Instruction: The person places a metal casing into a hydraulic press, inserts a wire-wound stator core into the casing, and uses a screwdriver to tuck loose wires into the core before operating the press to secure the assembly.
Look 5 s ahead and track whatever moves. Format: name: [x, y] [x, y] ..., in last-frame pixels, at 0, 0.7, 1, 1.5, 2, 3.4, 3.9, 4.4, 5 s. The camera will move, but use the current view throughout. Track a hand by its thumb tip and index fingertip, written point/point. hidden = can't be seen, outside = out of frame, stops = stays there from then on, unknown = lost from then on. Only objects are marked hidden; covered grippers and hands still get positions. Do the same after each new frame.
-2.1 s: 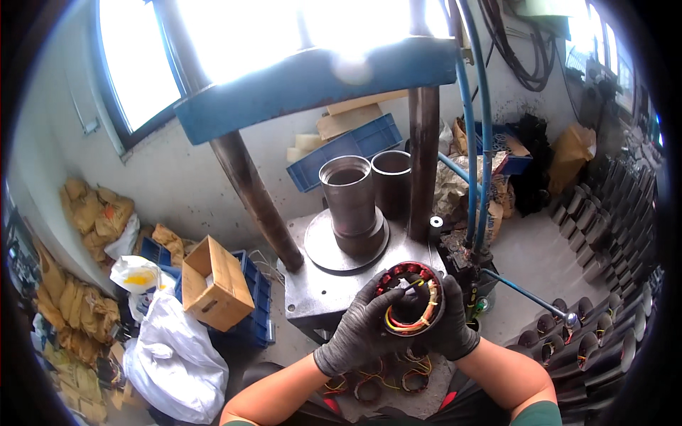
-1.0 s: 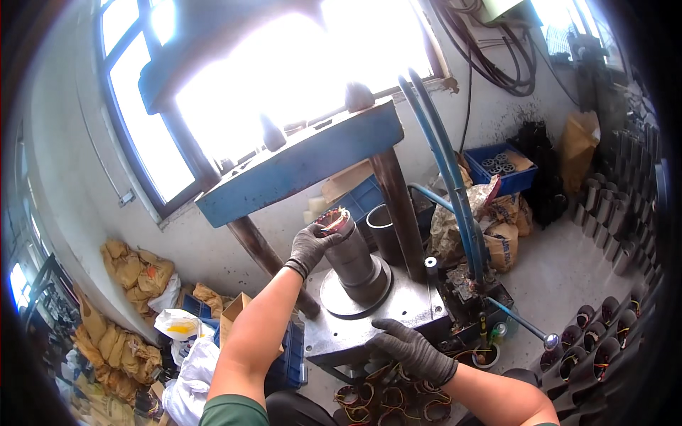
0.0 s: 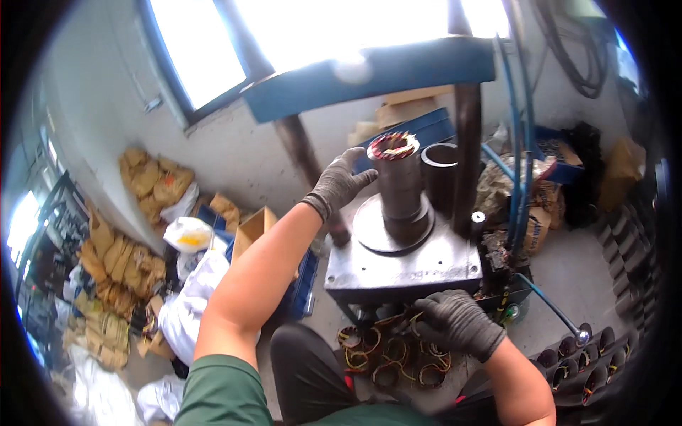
shiny steel tube casing: hidden [291, 373] [292, 371] [291, 365] [264, 268] [384, 124] [385, 124] [384, 132] [384, 132]
blue press lever with chrome knob: [552, 304] [552, 304] [538, 300] [564, 290] [555, 263] [549, 274] [551, 274] [542, 292] [542, 317]
left hand: [376, 177]/[359, 152] [273, 401]/[267, 397] [301, 389]/[289, 383] [296, 373]/[285, 367] [236, 279]/[238, 286] [378, 103]/[356, 102] [378, 100]/[357, 98] [383, 178]/[365, 161] [395, 236]/[380, 214]
right hand: [419, 327]/[420, 307] [484, 350]/[472, 336] [523, 343]/[525, 323] [595, 303]/[607, 285] [584, 244]/[601, 225] [592, 248]/[593, 237] [590, 250]/[589, 240] [557, 312]/[553, 292] [534, 375]/[543, 373]

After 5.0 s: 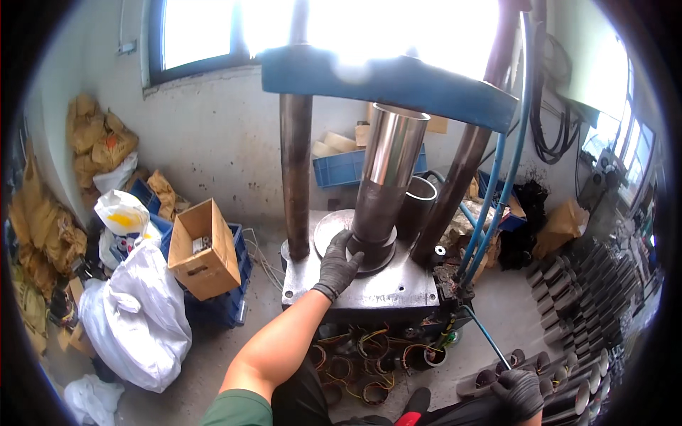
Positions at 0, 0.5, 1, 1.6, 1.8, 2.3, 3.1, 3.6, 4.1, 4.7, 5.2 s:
blue press lever with chrome knob: [490, 341] [491, 340] [492, 339] [510, 293] [511, 296] [492, 339] stops
right hand: [493, 386]/[500, 385] [500, 382]/[506, 379] [503, 381]/[508, 381] [556, 253]/[555, 247] [551, 261]/[549, 255] [505, 386]/[500, 381] [499, 386]/[499, 383] [500, 386]/[497, 382] [505, 385]/[501, 381] [508, 380]/[503, 374] [512, 375]/[505, 369]

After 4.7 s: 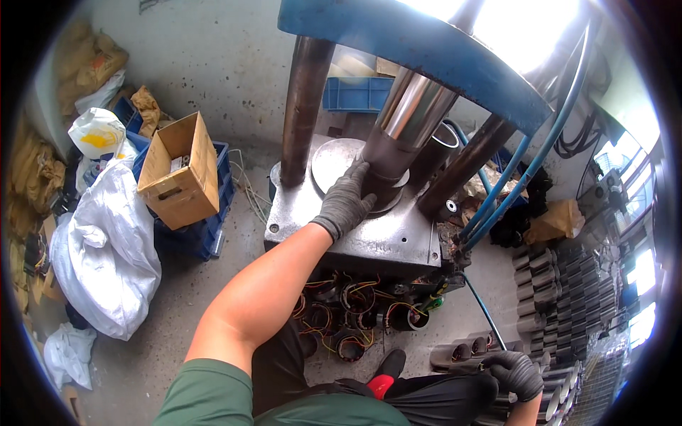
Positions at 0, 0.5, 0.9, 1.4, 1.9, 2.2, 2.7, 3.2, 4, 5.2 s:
blue press lever with chrome knob: [487, 314] [487, 313] [488, 310] [487, 309] [487, 311] [488, 312] [488, 311] [489, 308] [508, 267] [515, 277]
right hand: [495, 366]/[490, 358] [500, 362]/[493, 353] [503, 360]/[496, 350] [502, 359]/[496, 350] [502, 363]/[494, 355] [501, 361]/[494, 353] [505, 361]/[496, 354] [508, 357]/[501, 347] [563, 261]/[574, 257] [560, 275]/[574, 271]

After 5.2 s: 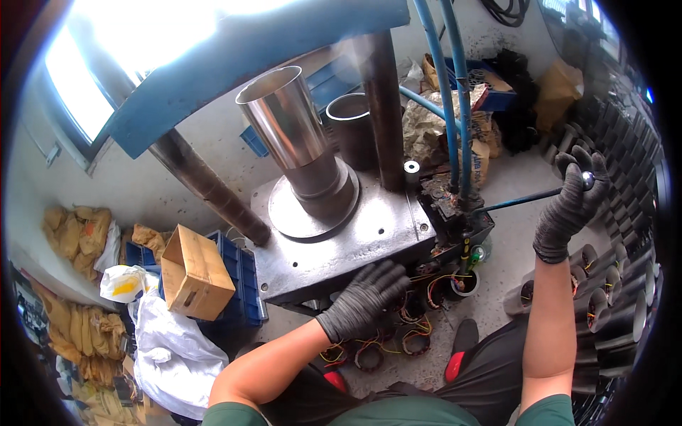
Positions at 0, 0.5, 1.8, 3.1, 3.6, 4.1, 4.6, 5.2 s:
shiny steel tube casing: [283, 119] [283, 119] [283, 119] [390, 275] [378, 262] [400, 286] [434, 312] [445, 343]
dark steel cylindrical mandrel: [312, 174] [312, 174] [312, 174] [355, 218] [343, 210] [358, 225] [375, 230] [370, 237]
blue press lever with chrome knob: [524, 199] [527, 198] [531, 249] stops
left hand: [392, 313]/[401, 271] [396, 305]/[400, 264] [412, 267]/[404, 260] [358, 211]/[349, 194] [358, 190]/[351, 190] [362, 192]/[352, 191] [380, 186]/[363, 187] [355, 177]/[343, 183]
right hand: [574, 167]/[589, 151] [572, 168]/[587, 150] [316, 156]/[306, 115] [390, 305]/[386, 296] [384, 283]/[366, 287] [405, 314]/[395, 308] [417, 347]/[429, 319] [451, 342]/[439, 326]

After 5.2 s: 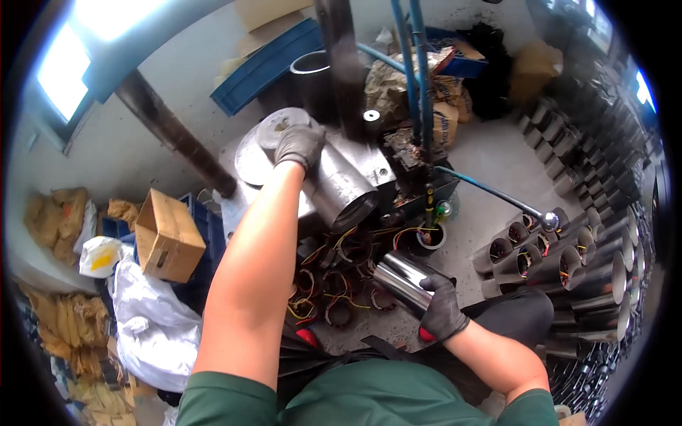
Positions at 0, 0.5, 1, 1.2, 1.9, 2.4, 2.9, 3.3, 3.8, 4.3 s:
shiny steel tube casing: [411, 285] [501, 222] [482, 356] [494, 364] hidden hidden hidden hidden hidden hidden
dark steel cylindrical mandrel: [336, 186] [322, 184] [315, 181] [302, 179] [322, 181] [340, 182] [349, 170] [311, 98] [284, 92] [253, 99]
left hand: [320, 127]/[309, 134] [303, 132]/[297, 131] [318, 125]/[308, 124] [306, 122]/[297, 124] [308, 124]/[297, 125] [303, 170]/[293, 162] [327, 162]/[338, 175] [297, 120]/[323, 116] [268, 139]/[267, 144] [208, 185]/[203, 186]
right hand: [420, 289]/[407, 273] [494, 220]/[488, 218] [480, 347]/[479, 350] [485, 354]/[485, 359] [516, 347]/[518, 347] [421, 256]/[418, 225] [329, 193]/[326, 178] [293, 128]/[295, 110] [269, 91]/[282, 84] [255, 79]/[237, 72]

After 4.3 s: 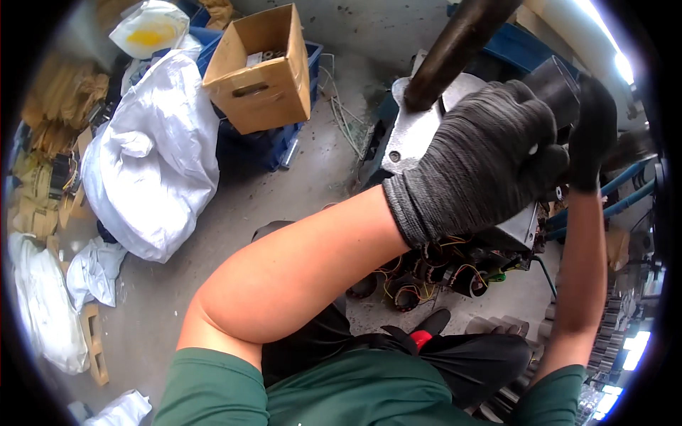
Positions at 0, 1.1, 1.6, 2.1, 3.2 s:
copper-wound stator core: hidden [413, 268] [535, 251] [541, 258] [530, 249]
left hand: [553, 163]/[540, 147] [544, 176]/[540, 161] [515, 255]/[522, 198] [530, 289]/[537, 219] [525, 245]/[521, 238]
right hand: [576, 98]/[571, 72] [424, 278]/[418, 270] [558, 265]/[531, 241] [563, 266]/[536, 242] [509, 262]/[530, 235]

